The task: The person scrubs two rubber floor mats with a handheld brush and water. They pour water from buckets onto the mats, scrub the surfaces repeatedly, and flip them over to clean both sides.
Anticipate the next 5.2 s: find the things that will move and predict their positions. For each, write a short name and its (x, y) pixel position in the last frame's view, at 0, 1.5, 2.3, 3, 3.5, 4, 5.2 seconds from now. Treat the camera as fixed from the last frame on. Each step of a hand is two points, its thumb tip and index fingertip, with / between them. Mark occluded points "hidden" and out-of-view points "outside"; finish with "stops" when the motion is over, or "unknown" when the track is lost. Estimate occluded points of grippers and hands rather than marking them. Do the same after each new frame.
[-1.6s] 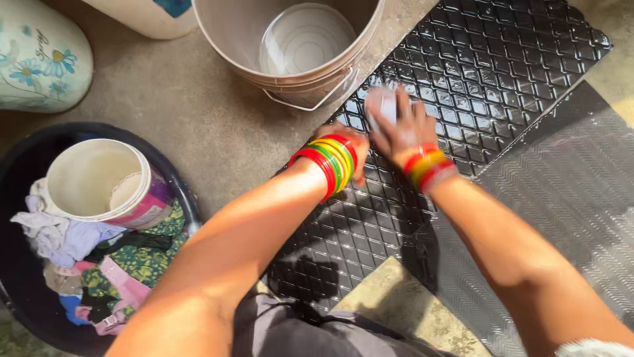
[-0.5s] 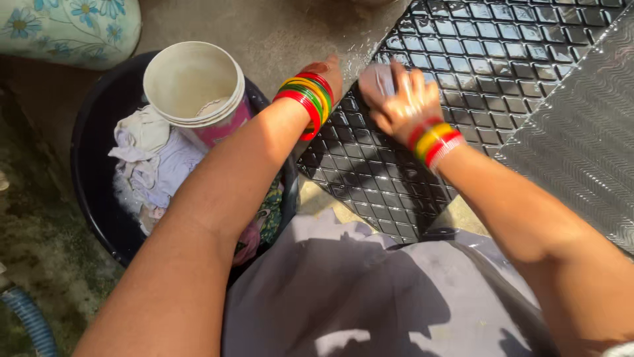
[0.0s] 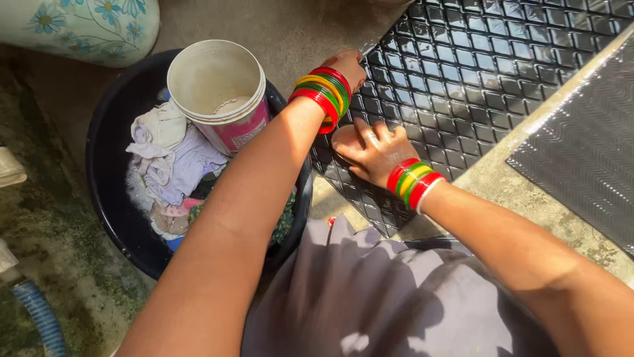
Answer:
oval scrub brush: (349, 142) outside stops
black diamond-pattern rubber mat: (456, 94) (423, 12) stops
black wavy-pattern rubber mat: (589, 149) outside (631, 85) outside outside stops
brown-grey plastic bucket: outside outside outside outside outside outside (599, 145)
left hand: (354, 78)/(357, 62) outside (579, 93)/(596, 61) outside outside outside outside
right hand: (353, 168)/(336, 143) (617, 152)/outside outside outside outside outside outside

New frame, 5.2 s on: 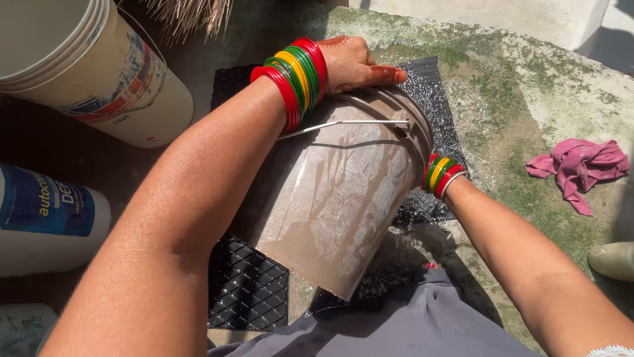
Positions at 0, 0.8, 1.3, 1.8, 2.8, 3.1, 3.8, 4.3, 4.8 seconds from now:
oval scrub brush: (362, 167) (362, 167) (355, 154) (348, 174) (334, 208) (327, 102) (301, 110) (238, 117) (262, 105)
brown-grey plastic bucket: (342, 188) (559, 88) hidden hidden hidden hidden hidden hidden hidden
left hand: (405, 80)/(352, 92) (377, 126)/(379, 114) (328, 169)/(331, 152) (316, 175)/(313, 152) (309, 175)/(307, 157) (306, 176)/(306, 156) (290, 182)/(285, 163) (230, 165)/(241, 160) (266, 153)/(261, 143)
right hand: (409, 141)/(376, 145) (526, 97)/(526, 78) (368, 189)/(357, 165) unknown

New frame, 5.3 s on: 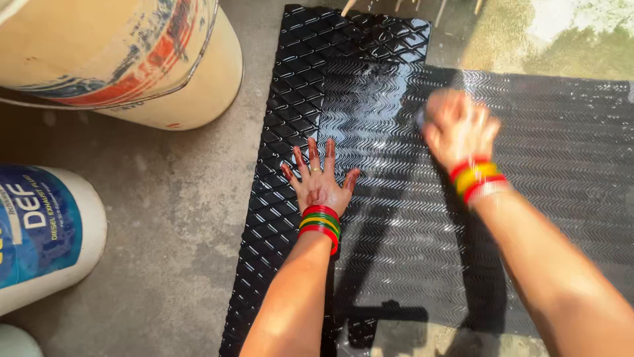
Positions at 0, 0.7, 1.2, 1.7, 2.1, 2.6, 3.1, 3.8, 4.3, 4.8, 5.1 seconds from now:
oval scrub brush: (443, 109) (386, 53) (341, 78) (477, 116) (569, 67) (623, 132) (600, 239) outside (625, 278) (610, 290) (552, 335)
black wavy-pattern rubber mat: (461, 203) (461, 203) (461, 203) (461, 203) (461, 203) (461, 203) (461, 203) (461, 203) (461, 203) (461, 203) (396, 188)
left hand: (359, 172)/(332, 142) (360, 184)/(351, 156) (360, 180)/(351, 152) (389, 169)/(380, 137) (455, 167)/(444, 130) (454, 169)/(441, 134) (435, 176)/(430, 143) (477, 242)/(471, 200) (470, 323)/(511, 265) (471, 301)/(502, 284) (368, 294)/(392, 281)
right hand: (429, 131)/(435, 114) (375, 76)/(384, 51) (337, 103)/(340, 82) (457, 139)/(471, 118) (539, 81)/(561, 56) (590, 145)/(617, 127) (567, 248)/(591, 234) (597, 270)/outside (616, 258)/outside (613, 266)/outside (536, 311)/(547, 287)

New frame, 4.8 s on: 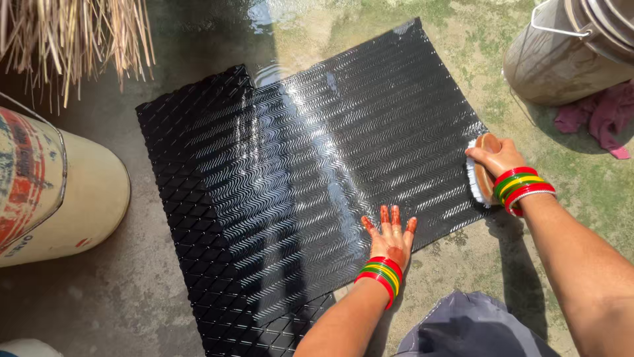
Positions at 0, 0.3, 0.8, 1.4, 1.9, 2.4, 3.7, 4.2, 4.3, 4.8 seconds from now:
oval scrub brush: (483, 169) (471, 226) (404, 208) (388, 166) (358, 187) (324, 185) (212, 94) (100, 226) (90, 265) outside
black wavy-pattern rubber mat: (332, 169) (299, 189) stops
left hand: (399, 240)/(411, 213) (323, 287)/(337, 264) (360, 186)/(360, 158) (357, 191)/(354, 163) (304, 190)/(296, 163) (302, 188)/(293, 161) (245, 248)/(232, 222) (180, 292)/(161, 279) (194, 305)/(170, 299) (171, 318)/(154, 318)
right hand: (469, 151)/(497, 145) (446, 216)/(450, 193) (394, 236)/(390, 208) (387, 195)/(378, 170) (363, 218)/(348, 196) (333, 205)/(321, 183) (239, 97)/(235, 68) (179, 197)/(162, 180) (173, 222)/(158, 205) (216, 340)/(186, 327)

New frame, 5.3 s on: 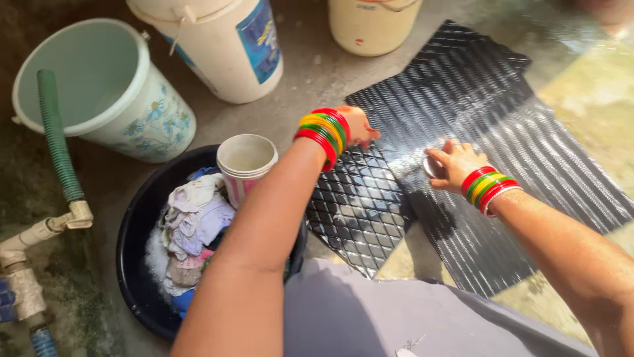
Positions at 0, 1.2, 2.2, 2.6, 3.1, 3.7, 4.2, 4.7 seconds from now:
oval scrub brush: (435, 166) outside stops
brown-grey plastic bucket: hidden hidden outside (619, 121) stops
cream Servo bucket with red and blue label: (374, 24) (374, 24) (374, 24) (374, 24) outside (440, 2) (431, 15) (453, 56)
left hand: (376, 139)/(362, 146) (460, 94)/(460, 78) (574, 140)/(577, 122) outside outside outside outside (337, 8)/outside
right hand: (434, 187)/(429, 152) (482, 99)/(481, 61) (633, 179)/outside (498, 66)/(506, 51) outside (422, 98)/(405, 83) (465, 121)/(460, 110) (493, 184)/(488, 160)

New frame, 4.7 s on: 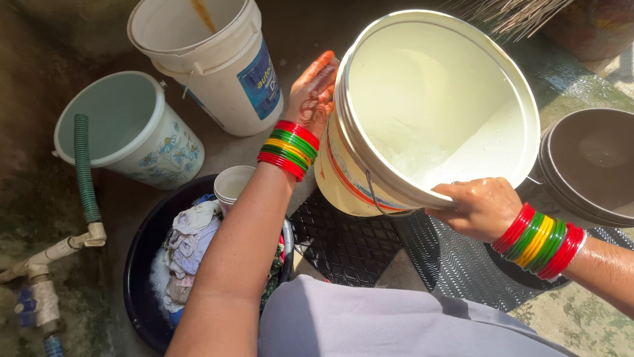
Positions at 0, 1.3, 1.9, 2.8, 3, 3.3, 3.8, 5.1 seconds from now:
black wavy-pattern rubber mat: (466, 258) (466, 258) (466, 258) (466, 258) (466, 258) (466, 258) (466, 258) (440, 197)
brown-grey plastic bucket: (584, 169) (584, 169) (584, 169) (584, 169) (584, 169) (584, 169) (584, 169) (531, 187)
cream Servo bucket with red and blue label: (426, 114) (514, 86) (542, 76) (601, 100) outside outside outside hidden
left hand: (322, 79)/(322, 62) outside outside outside outside outside outside (367, 168)/(352, 178)
right hand: (427, 213)/(426, 195) (618, 117)/(619, 111) outside outside outside outside outside (548, 235)/(542, 223)

